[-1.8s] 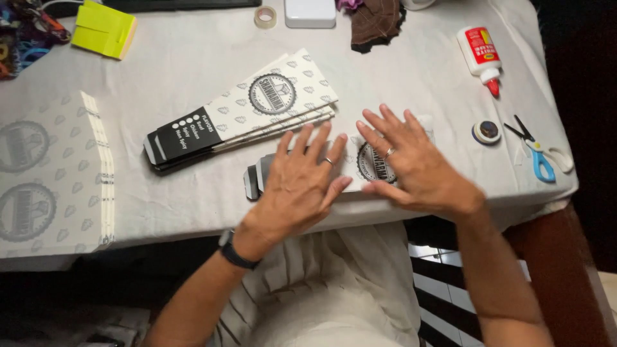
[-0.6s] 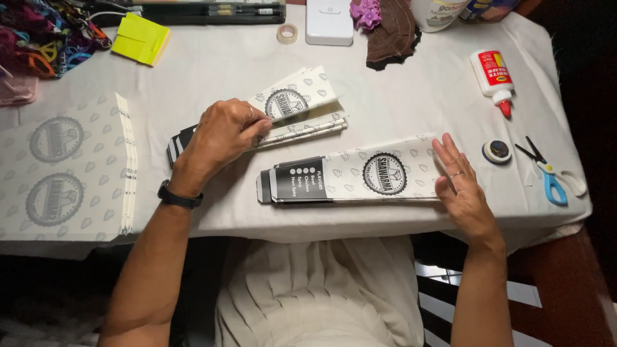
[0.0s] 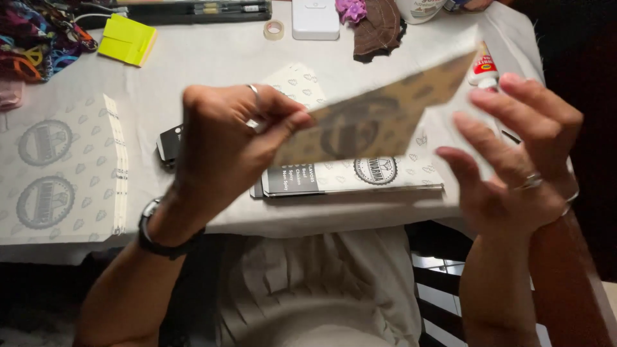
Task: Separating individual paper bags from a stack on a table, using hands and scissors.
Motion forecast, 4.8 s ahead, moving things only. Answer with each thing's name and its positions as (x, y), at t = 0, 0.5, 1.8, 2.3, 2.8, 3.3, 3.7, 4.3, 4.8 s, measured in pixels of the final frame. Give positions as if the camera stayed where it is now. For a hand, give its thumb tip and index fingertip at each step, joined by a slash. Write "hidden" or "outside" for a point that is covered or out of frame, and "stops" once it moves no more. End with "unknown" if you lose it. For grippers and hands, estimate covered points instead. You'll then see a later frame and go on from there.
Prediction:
bunch of folded printed paper bags: (357, 123) (365, 186) (358, 282) (366, 249) (371, 242) (344, 294) (355, 299) (365, 243) (352, 255)
printed shawarma paper bag: hidden hidden hidden hidden hidden (349, 152) (365, 166) (354, 162) (354, 162)
left hand: (317, 119)/(305, 113) (370, 182)/(359, 178) (363, 178)/(349, 179) (356, 243)/(352, 242) (369, 242)/(359, 236) (340, 100)/(336, 109) (363, 152)/(344, 155) (356, 239)/(350, 236) (350, 194)/(348, 201)
right hand: (437, 143)/(456, 121) (380, 188)/(391, 184) (400, 262)/(398, 280) (380, 237)/(389, 243) (383, 239)/(379, 230) (393, 342)/(407, 339) (401, 291)/(399, 301) (383, 236)/(373, 228) (382, 265)/(387, 259)

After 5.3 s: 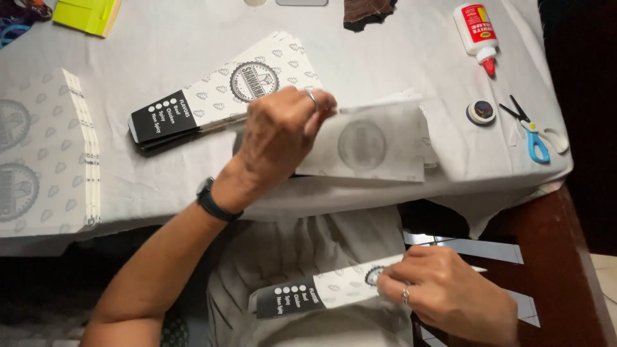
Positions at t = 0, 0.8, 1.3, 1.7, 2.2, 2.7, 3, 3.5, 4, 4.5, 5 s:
bunch of folded printed paper bags: (347, 284) (360, 226) (357, 230) (343, 297) (348, 273) (343, 257) (357, 236) (360, 224) (351, 243) (315, 244) (326, 243)
printed shawarma paper bag: hidden hidden hidden (371, 124) (348, 148) (348, 138) (343, 139) (343, 139) (343, 139) (343, 139) hidden
printed shawarma paper bag: hidden hidden hidden hidden hidden hidden hidden hidden hidden (396, 207) (331, 140)
left hand: (337, 107)/(326, 110) (348, 224)/(344, 224) (356, 221)/(347, 218) (343, 78)/(328, 81) (362, 195)/(330, 155) (361, 187)/(343, 111) (359, 250)/(344, 224) (352, 227)/(345, 222) (360, 225)/(350, 228) (308, 233)/(309, 238) (313, 248)/(306, 248)
right hand: (389, 282)/(385, 283) (372, 217)/(372, 218) (368, 235)/(379, 231) (402, 340)/(403, 327) (405, 262)/(400, 276) (379, 258)/(390, 262) (378, 237)/(373, 232) (377, 224)/(365, 211) (374, 223)/(386, 225) (502, 202)/(488, 202) (353, 165)/(361, 155)

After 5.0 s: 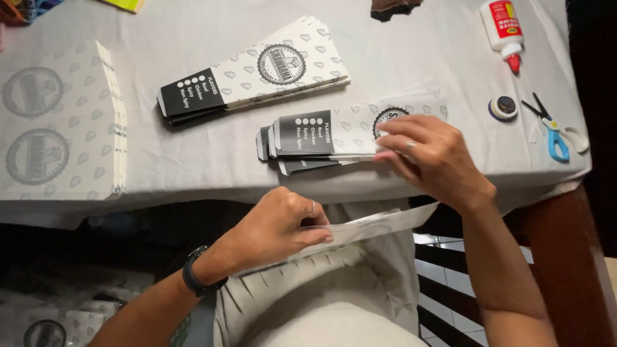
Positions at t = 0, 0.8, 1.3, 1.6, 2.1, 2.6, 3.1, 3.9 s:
bunch of folded printed paper bags: (342, 233) (355, 232) (361, 243) (362, 227) (346, 224) (297, 255) (321, 254) (332, 258)
printed shawarma paper bag: hidden hidden hidden hidden (369, 261) (432, 221) (371, 132) (371, 132)
left hand: (329, 238)/(322, 238) (345, 227)/(349, 215) (354, 239)/(344, 241) (350, 241)/(346, 238) (348, 238)/(335, 236) (316, 237)/(303, 234) (333, 225)/(325, 228) (346, 252)/(332, 249)
right hand: (376, 157)/(385, 147) (381, 240)/(384, 237) (386, 239)/(380, 226) (381, 240)/(385, 228) (396, 265)/(407, 255) (556, 259)/(542, 211) (405, 226)/(374, 222) (393, 225)/(375, 229)

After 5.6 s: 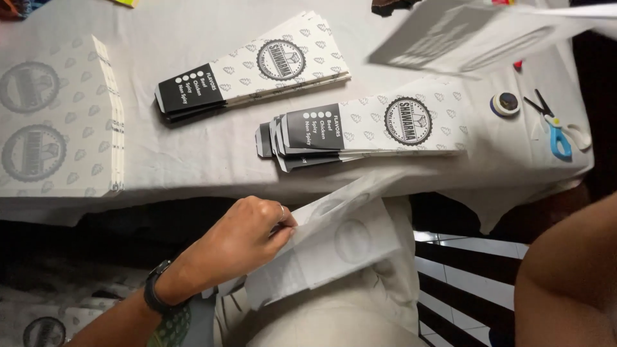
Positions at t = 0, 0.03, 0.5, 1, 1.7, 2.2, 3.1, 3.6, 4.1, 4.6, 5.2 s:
bunch of folded printed paper bags: (318, 246) (318, 246) (306, 248) (309, 249) (313, 245) (300, 250) (312, 234) (311, 216) (315, 231) (345, 227) (400, 315)
printed shawarma paper bag: (468, 44) (468, 44) (410, 85) (394, 99) (373, 117) (373, 117) hidden hidden hidden hidden hidden
printed shawarma paper bag: hidden hidden hidden hidden hidden (428, 167) (367, 124) (367, 124) hidden hidden hidden
printed shawarma paper bag: hidden hidden hidden hidden hidden hidden hidden (410, 84) (372, 118) (372, 118) hidden
printed shawarma paper bag: hidden hidden hidden hidden hidden hidden hidden hidden hidden (359, 185) (408, 110)
left hand: (287, 227)/(289, 232) (289, 228)/(293, 232) (293, 233)/(296, 238) (299, 234)/(300, 238) (299, 233)/(303, 238) (299, 226)/(293, 234) (317, 243)/(295, 239) (280, 219)/(293, 212) (304, 240)/(301, 214) (297, 235)/(312, 202) (371, 67)/(377, 52)

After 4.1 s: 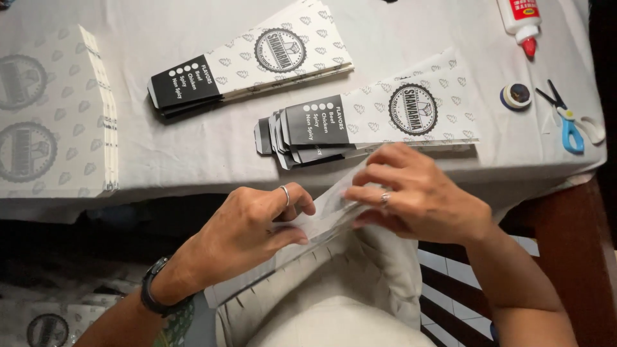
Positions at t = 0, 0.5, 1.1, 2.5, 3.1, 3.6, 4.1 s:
bunch of folded printed paper bags: (318, 231) (350, 230) (407, 321) (470, 200) (445, 227) hidden hidden
printed shawarma paper bag: hidden (364, 185) (419, 106) (382, 108) (382, 108) hidden hidden
printed shawarma paper bag: hidden hidden hidden hidden hidden (397, 89) (361, 108)
left hand: (306, 239)/(303, 214) (299, 237)/(314, 202) (378, 58)/(385, 42) (374, 179)/(390, 165) (415, 208)/(403, 214) (335, 63)/(342, 68) (364, 161)/(344, 131)
right hand: (353, 219)/(346, 195) (455, 218)/(436, 215) (504, 335)/(482, 318) (588, 184)/(572, 185) (551, 186)/(546, 178) unknown

